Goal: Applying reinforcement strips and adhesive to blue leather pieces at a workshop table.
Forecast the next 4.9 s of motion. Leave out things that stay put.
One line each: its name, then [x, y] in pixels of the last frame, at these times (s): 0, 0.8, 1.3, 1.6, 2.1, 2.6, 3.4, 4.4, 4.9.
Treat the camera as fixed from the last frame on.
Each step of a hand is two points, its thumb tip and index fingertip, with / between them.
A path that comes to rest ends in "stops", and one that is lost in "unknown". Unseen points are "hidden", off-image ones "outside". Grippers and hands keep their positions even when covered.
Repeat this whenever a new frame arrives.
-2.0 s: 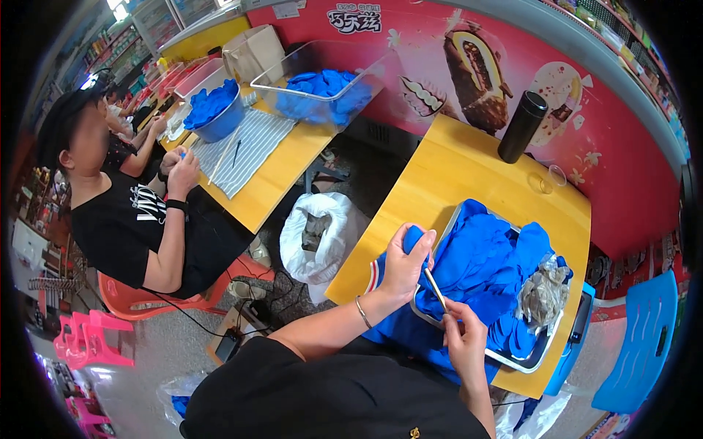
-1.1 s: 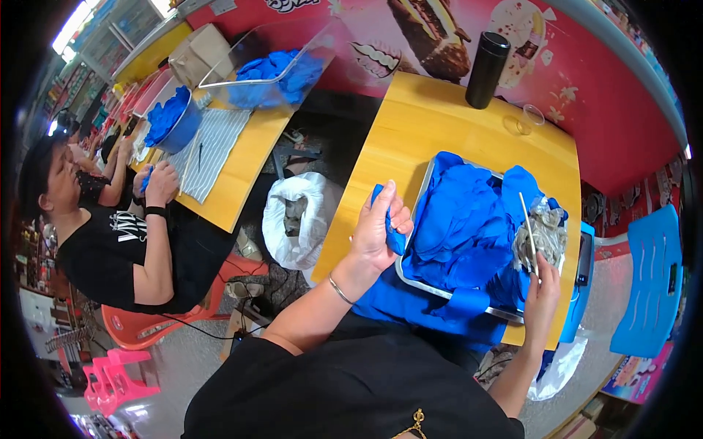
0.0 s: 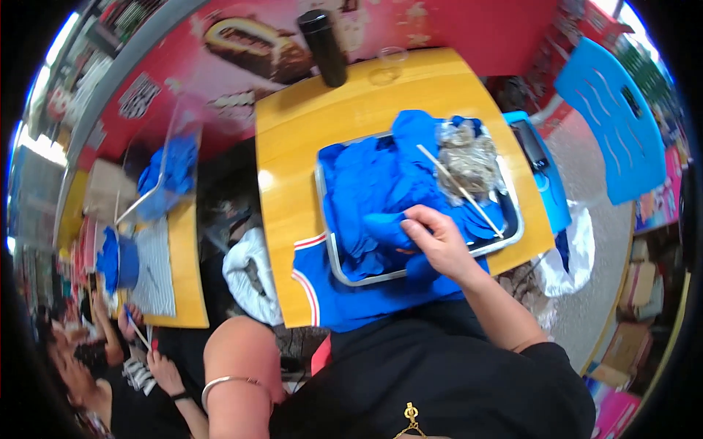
blue leather piece: [389, 229] [402, 239] [398, 242] [396, 243] [386, 246] [387, 235] [392, 250] [414, 257] [411, 253]
translucent reinforcement strip: hidden hidden hidden hidden hidden hidden [383, 251] [405, 257] [409, 264]
right hand: [408, 220]/[401, 221] [419, 224]/[418, 230] [412, 228]/[404, 230] [410, 229]/[405, 233] [407, 230]/[405, 232] [405, 242]/[406, 225] [415, 259]/[420, 245] [428, 261]/[425, 244] [430, 262]/[433, 260]

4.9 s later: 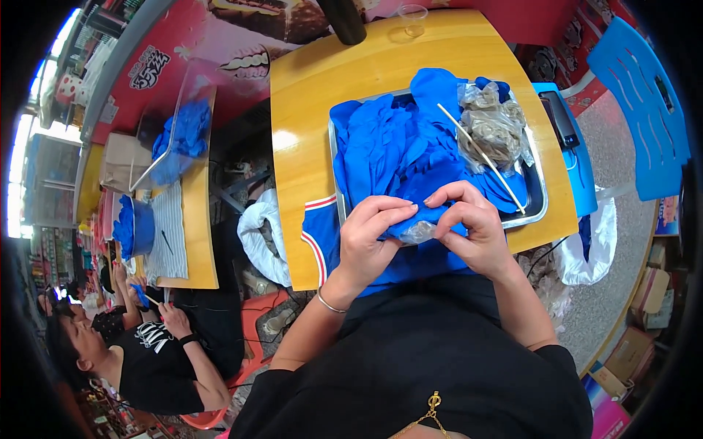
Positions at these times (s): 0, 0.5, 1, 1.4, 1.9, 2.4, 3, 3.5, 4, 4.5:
blue leather piece: [420, 221] [420, 220] [417, 229] [412, 232] [406, 229] [410, 222] [410, 215] stops
translucent reinforcement strip: [417, 233] [420, 230] [417, 216] [406, 210] [404, 210] [410, 225] [413, 212] hidden hidden hidden
left hand: [409, 226]/[417, 207] [415, 230]/[419, 204] [417, 213]/[408, 221] [404, 203]/[408, 216] [393, 200]/[408, 206] [407, 224]/[405, 217] [411, 228]/[406, 217] [417, 234]/[406, 221] [415, 231]/[406, 216] [422, 233]/[411, 224]
right hand: [440, 231]/[443, 230] [439, 223]/[451, 217] [426, 225]/[437, 211] [423, 224]/[435, 209] [427, 220]/[439, 207] [430, 220]/[443, 210] [431, 213]/[441, 209] [431, 211]/[439, 208] stops

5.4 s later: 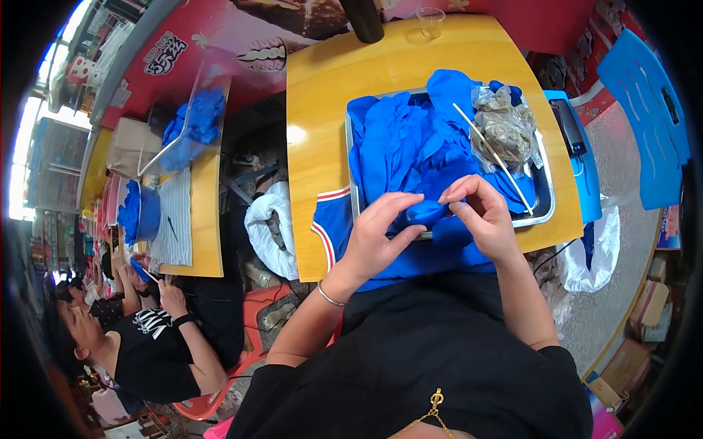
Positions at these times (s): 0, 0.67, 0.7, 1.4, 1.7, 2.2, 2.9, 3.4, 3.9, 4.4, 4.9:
blue leather piece: [427, 212] [446, 243] [447, 242] [457, 216] [460, 217] [454, 213] [457, 211] [465, 214] [430, 232] [440, 228] [426, 226]
left hand: [425, 226]/[421, 199] [432, 234]/[437, 230] [432, 233]/[437, 228] [317, 368]/[311, 370] [317, 382]/[311, 384] [312, 389]/[303, 392] [320, 393]/[307, 400] [357, 343]/[352, 342] [440, 254]/[424, 227] [452, 248]/[442, 222] [441, 231]/[435, 220]
right hand: [453, 202]/[453, 197] [436, 243]/[438, 223] [438, 241]/[439, 220] [458, 216]/[456, 206] [459, 215]/[459, 206] [457, 214]/[457, 205] [457, 209]/[456, 200] [464, 205]/[471, 204] [434, 221]/[434, 217] [429, 206]/[439, 204] [426, 220]/[453, 207]

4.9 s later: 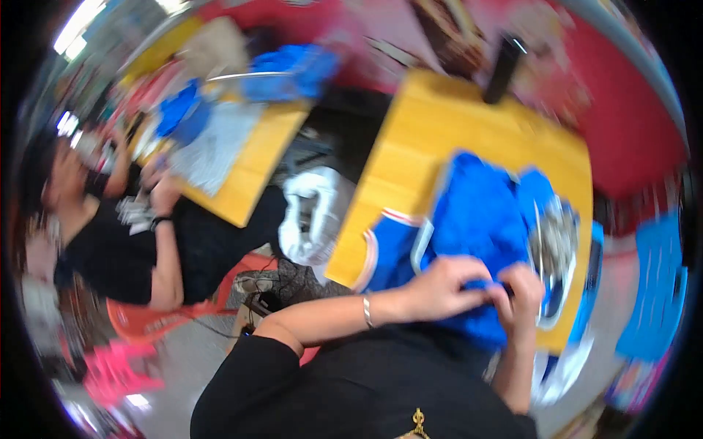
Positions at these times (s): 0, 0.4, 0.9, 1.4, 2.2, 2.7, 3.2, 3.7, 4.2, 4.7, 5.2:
blue leather piece: [480, 288] [479, 274] [370, 69] hidden hidden hidden hidden hidden hidden hidden hidden
blue leather piece: [479, 305] [479, 305] [479, 305] [479, 305] [483, 310] [482, 275] [467, 267] [458, 269] [461, 261] [473, 261] [480, 257]
left hand: [491, 298]/[489, 287] [483, 273]/[485, 263] [371, 64]/[363, 60] [400, 82]/[396, 69] [483, 315]/[491, 288] [474, 269]/[472, 269] [453, 250]/[462, 241] [461, 270]/[468, 259] [464, 276]/[465, 267] [474, 283]/[464, 272] [472, 271]/[463, 266]
right hand: [486, 284]/[505, 283] [514, 264]/[515, 269] [505, 285]/[505, 288] [499, 284]/[502, 284] [485, 305]/[493, 292] [498, 281]/[504, 261] [490, 273]/[498, 273] [483, 278]/[482, 274] [476, 283]/[480, 285] [471, 282]/[482, 280] [481, 271]/[483, 271]

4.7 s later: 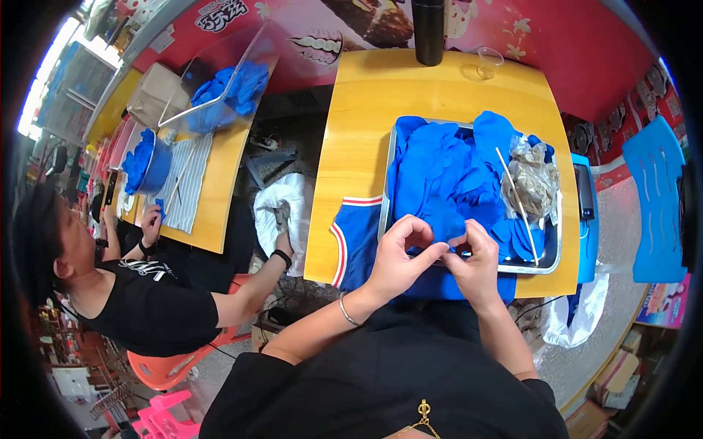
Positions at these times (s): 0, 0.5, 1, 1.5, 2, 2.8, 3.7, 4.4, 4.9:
blue leather piece: [442, 225] [449, 219] [453, 210] [456, 198] [447, 196] [457, 190] [440, 187] [432, 200] [437, 198]
left hand: [446, 248]/[433, 239] [443, 235]/[432, 233] [444, 209]/[448, 206] [447, 214]/[445, 215] [435, 198]/[430, 196] [439, 201]/[438, 184] [427, 198]/[433, 196] [430, 199]/[425, 183] [427, 197]/[421, 179]
right hand: [445, 247]/[455, 242] [452, 233]/[455, 232] [456, 229]/[463, 227] [462, 208]/[467, 212] [445, 215]/[452, 218] [457, 204]/[461, 205] [449, 196]/[450, 198] [446, 196]/[452, 201] [443, 201]/[444, 202]

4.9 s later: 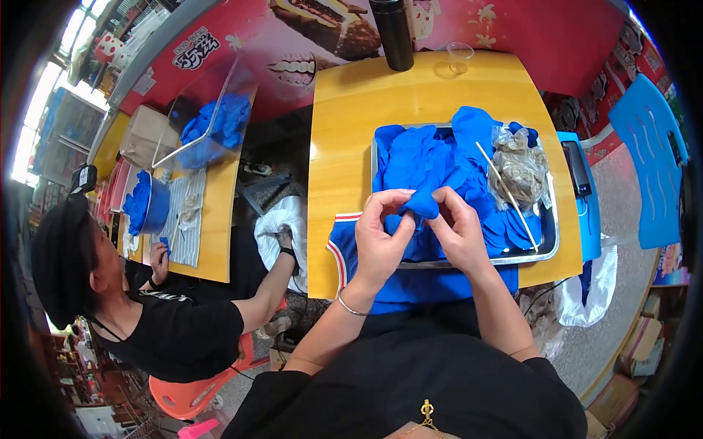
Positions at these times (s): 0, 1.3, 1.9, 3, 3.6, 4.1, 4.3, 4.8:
left hand: [412, 206]/[403, 190] [413, 221]/[417, 222] [427, 222]/[425, 214] [413, 210]/[410, 200] [425, 218]/[420, 212] [424, 215]/[420, 205] [429, 216]/[426, 206] [437, 215]/[429, 203]
right hand: [428, 207]/[429, 208] [430, 207]/[435, 205] [435, 205]/[440, 202] [437, 217]/[442, 210] [438, 217]/[445, 211] [442, 214]/[449, 210] [443, 211]/[447, 203] [450, 205]/[452, 202]

